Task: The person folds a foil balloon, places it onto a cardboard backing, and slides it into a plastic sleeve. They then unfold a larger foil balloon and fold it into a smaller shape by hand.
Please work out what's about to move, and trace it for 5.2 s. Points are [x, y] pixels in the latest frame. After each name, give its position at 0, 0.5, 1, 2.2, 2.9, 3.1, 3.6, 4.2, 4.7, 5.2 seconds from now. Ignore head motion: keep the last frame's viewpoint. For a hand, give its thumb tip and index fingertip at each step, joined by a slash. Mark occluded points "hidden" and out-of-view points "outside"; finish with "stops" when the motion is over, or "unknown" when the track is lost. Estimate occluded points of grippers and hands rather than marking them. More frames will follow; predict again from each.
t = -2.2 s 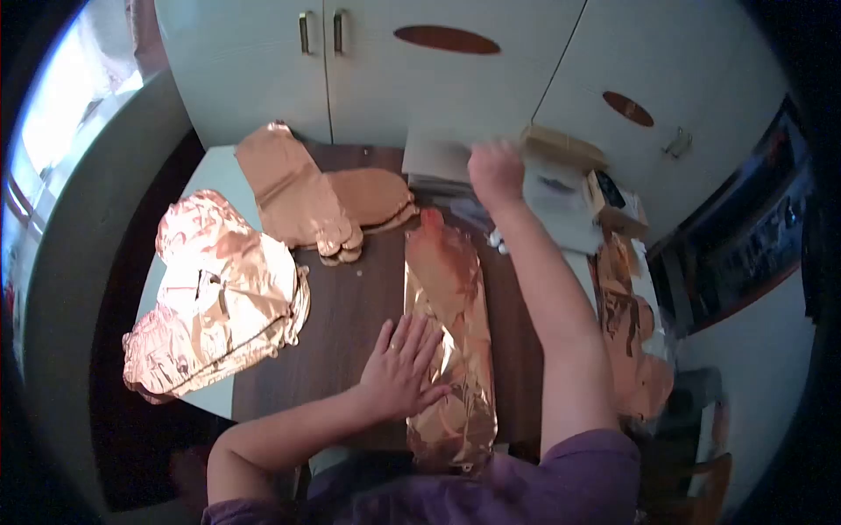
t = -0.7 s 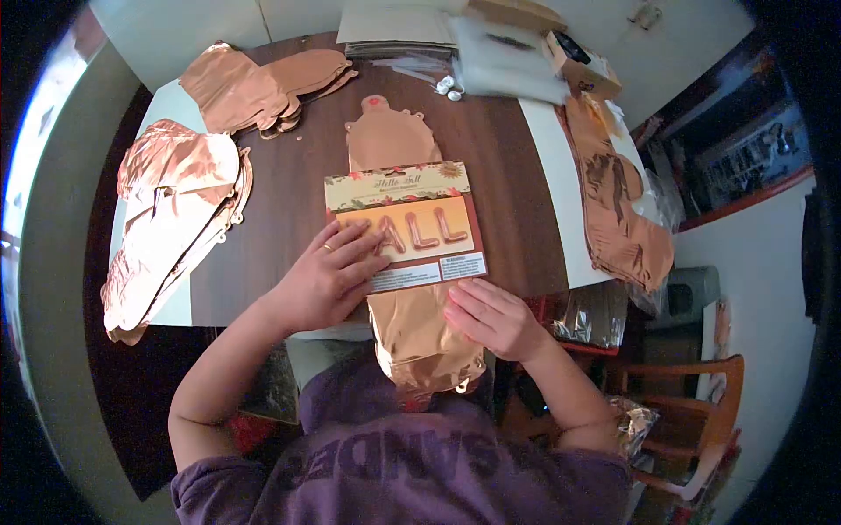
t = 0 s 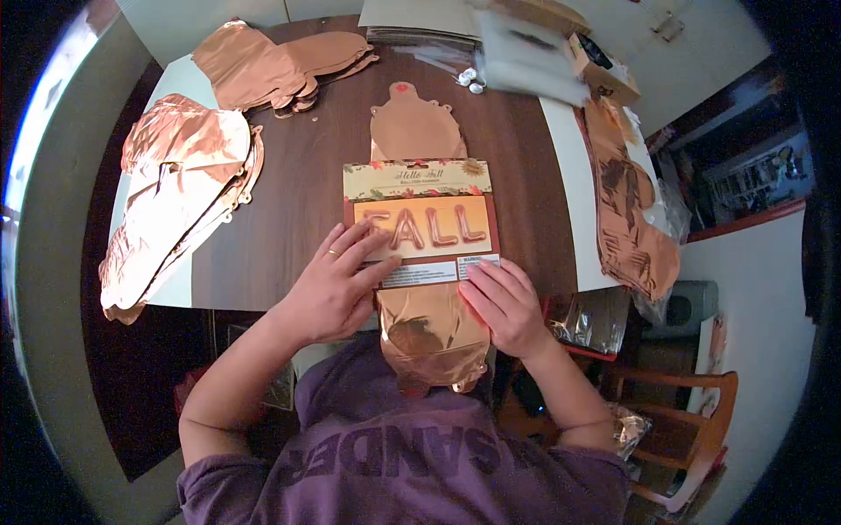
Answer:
long rose-gold foil balloon bundle: [427, 297] [430, 297] [431, 249] [428, 207] [439, 160] [446, 157] [442, 144] [438, 225] [457, 274] [470, 219]
cardboard backing card printed FALL: [420, 223] [422, 228] [420, 217] [460, 93] [431, 256] [432, 252] [431, 238] [435, 239] [441, 296] [519, 252]
left hand: [364, 295]/[394, 258] [368, 308]/[398, 266] [379, 291]/[378, 269] [418, 317]/[454, 272] [419, 282]/[436, 239] [418, 278]/[441, 235] [412, 263]/[438, 219] [382, 233]/[380, 192] [432, 335]/[431, 253] [434, 240]/[410, 178]
right hand: [472, 306]/[465, 284] [475, 304]/[468, 284] [467, 282]/[487, 242] [541, 86]/[534, 84] [489, 208]/[504, 192] [480, 164]/[490, 151] [458, 150]/[463, 150] [481, 266]/[473, 237] [465, 333]/[464, 296] [509, 292]/[515, 265]

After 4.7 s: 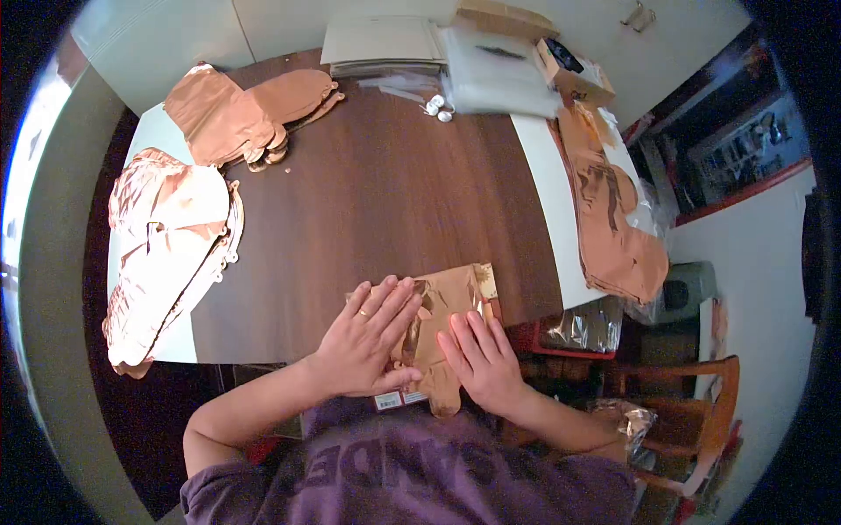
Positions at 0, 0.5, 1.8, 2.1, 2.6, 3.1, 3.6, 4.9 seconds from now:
long rose-gold foil balloon bundle: [440, 312] [445, 266] [429, 276] [451, 293] [406, 285] [416, 251] [420, 246] [423, 245]
cardboard backing card printed FALL: [427, 335] [498, 282] [454, 305] [467, 304] [441, 326] [427, 309] [426, 304] [430, 302]
left hand: [421, 373]/[413, 297] [409, 298]/[381, 239] [420, 360]/[439, 334] [416, 387]/[369, 320] [379, 333]/[338, 258] [386, 363]/[392, 308] [382, 384]/[394, 317] [384, 314]/[396, 259]
right hand: [455, 364]/[449, 332] [491, 326]/[496, 296] [461, 340]/[447, 319] [469, 346]/[461, 328] [484, 343]/[490, 315] [419, 370]/[429, 323] [407, 375]/[424, 315] [385, 386]/[391, 326]

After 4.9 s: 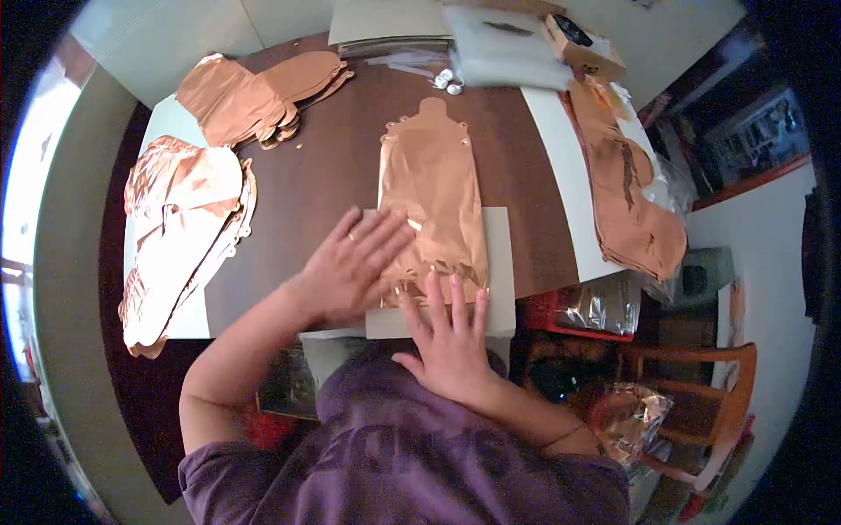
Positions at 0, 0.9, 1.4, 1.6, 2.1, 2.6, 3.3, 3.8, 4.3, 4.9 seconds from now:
long rose-gold foil balloon bundle: [434, 213] [443, 216] [448, 278] [445, 292] [446, 325] [432, 332] [436, 358] [440, 277] [435, 284] [430, 288]
cardboard backing card printed FALL: [440, 272] [440, 272] [444, 322] [440, 336] [444, 364] [438, 374] [439, 358] [437, 287] [427, 296] [431, 296]
left hand: [395, 283]/[407, 227] [431, 238]/[434, 170] [430, 347]/[426, 272] [372, 334]/[330, 245] [400, 344]/[376, 271] [367, 348]/[383, 325] [373, 321]/[361, 331] [434, 277]/[420, 217] [426, 284]/[417, 226] [426, 238]/[416, 235]
right hand: [396, 359]/[402, 295] [398, 359]/[398, 298] [491, 348]/[483, 328] [487, 356]/[482, 341] [493, 327]/[495, 292] [486, 334]/[485, 304] [481, 308]/[496, 301] [480, 225]/[504, 202] [485, 317]/[482, 314] [489, 316]/[491, 311]

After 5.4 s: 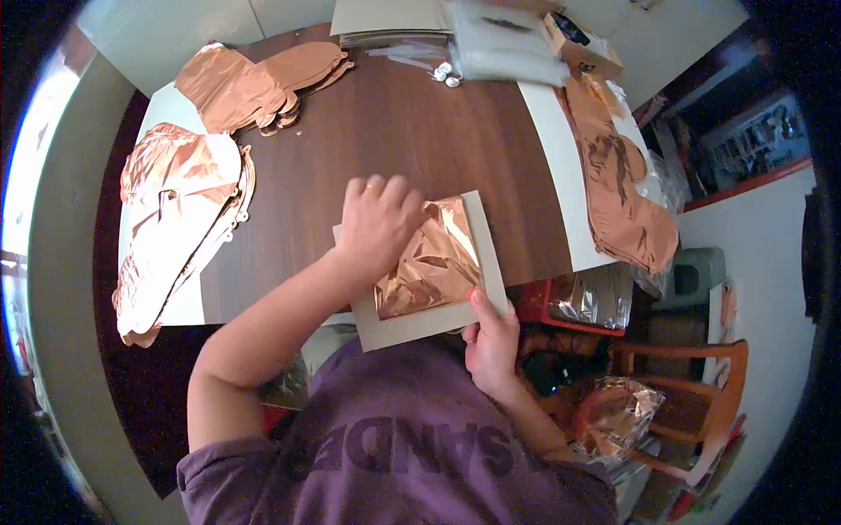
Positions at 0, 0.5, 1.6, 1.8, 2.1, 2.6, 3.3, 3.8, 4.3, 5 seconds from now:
long rose-gold foil balloon bundle: [426, 260] hidden [410, 253] [410, 252] [412, 254] [426, 268] [420, 268] [404, 251] [402, 250] [402, 239]
cardboard backing card printed FALL: [423, 272] hidden [416, 267] [411, 269] [417, 267] [424, 285] [553, 159] [388, 244] stops
right hand: [480, 289]/[477, 289] [511, 297]/[520, 288] [417, 265]/[432, 200] unknown

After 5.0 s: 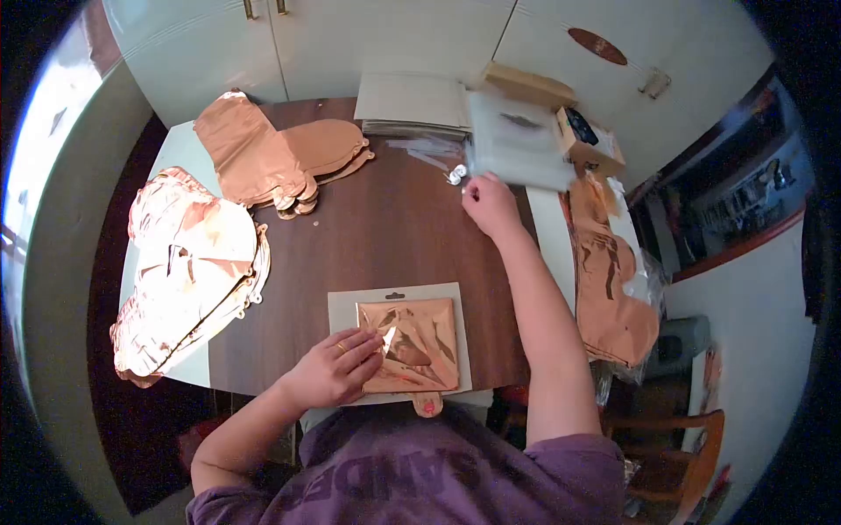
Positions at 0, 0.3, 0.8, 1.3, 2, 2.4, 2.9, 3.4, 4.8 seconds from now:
small white ribbon coil: [467, 190] [488, 313] [432, 340] [420, 345] [402, 353] hidden hidden hidden hidden
left hand: [361, 380]/[378, 356] [357, 379]/[374, 357] [351, 336]/[364, 315] [352, 328]/[359, 316] [355, 334]/[363, 320] [367, 348]/[381, 332] [376, 399]/[393, 351] [376, 379]/[394, 307] [381, 364]/[384, 299]
right hand: [464, 196]/[471, 194] [495, 317]/[498, 313] [434, 339]/[440, 328] [428, 428]/[420, 381] [423, 410]/[411, 395] [426, 336]/[441, 335] [470, 353]/[481, 313] [417, 343]/[430, 301] [446, 315]/[446, 325]

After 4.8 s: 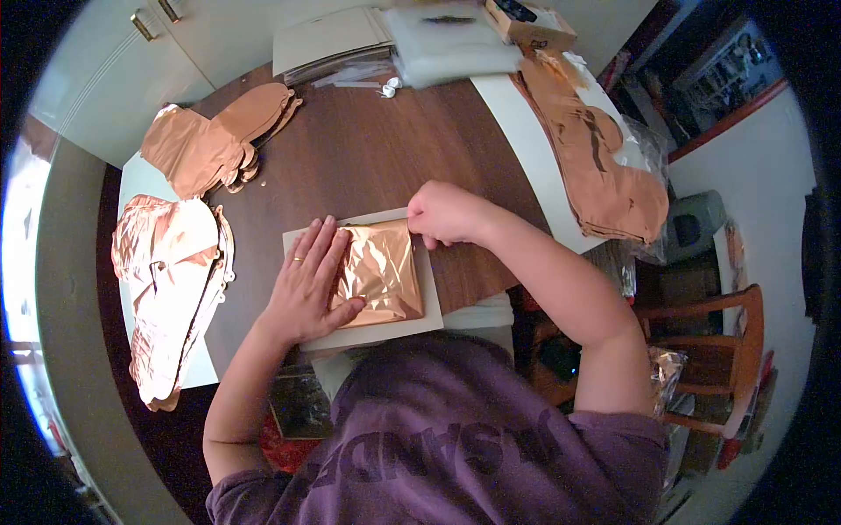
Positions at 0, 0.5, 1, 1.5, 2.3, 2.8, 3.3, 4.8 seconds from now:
left hand: [360, 300]/[341, 230] [379, 296]/[346, 232] [387, 312]/[346, 242] [375, 349]/[356, 286] [384, 330]/[356, 248] [359, 345]/[382, 325] [324, 282]/[330, 257] [326, 276]/[339, 244]
right hand: [414, 227]/[418, 238] [446, 235]/[441, 214] [394, 271]/[393, 207] unknown

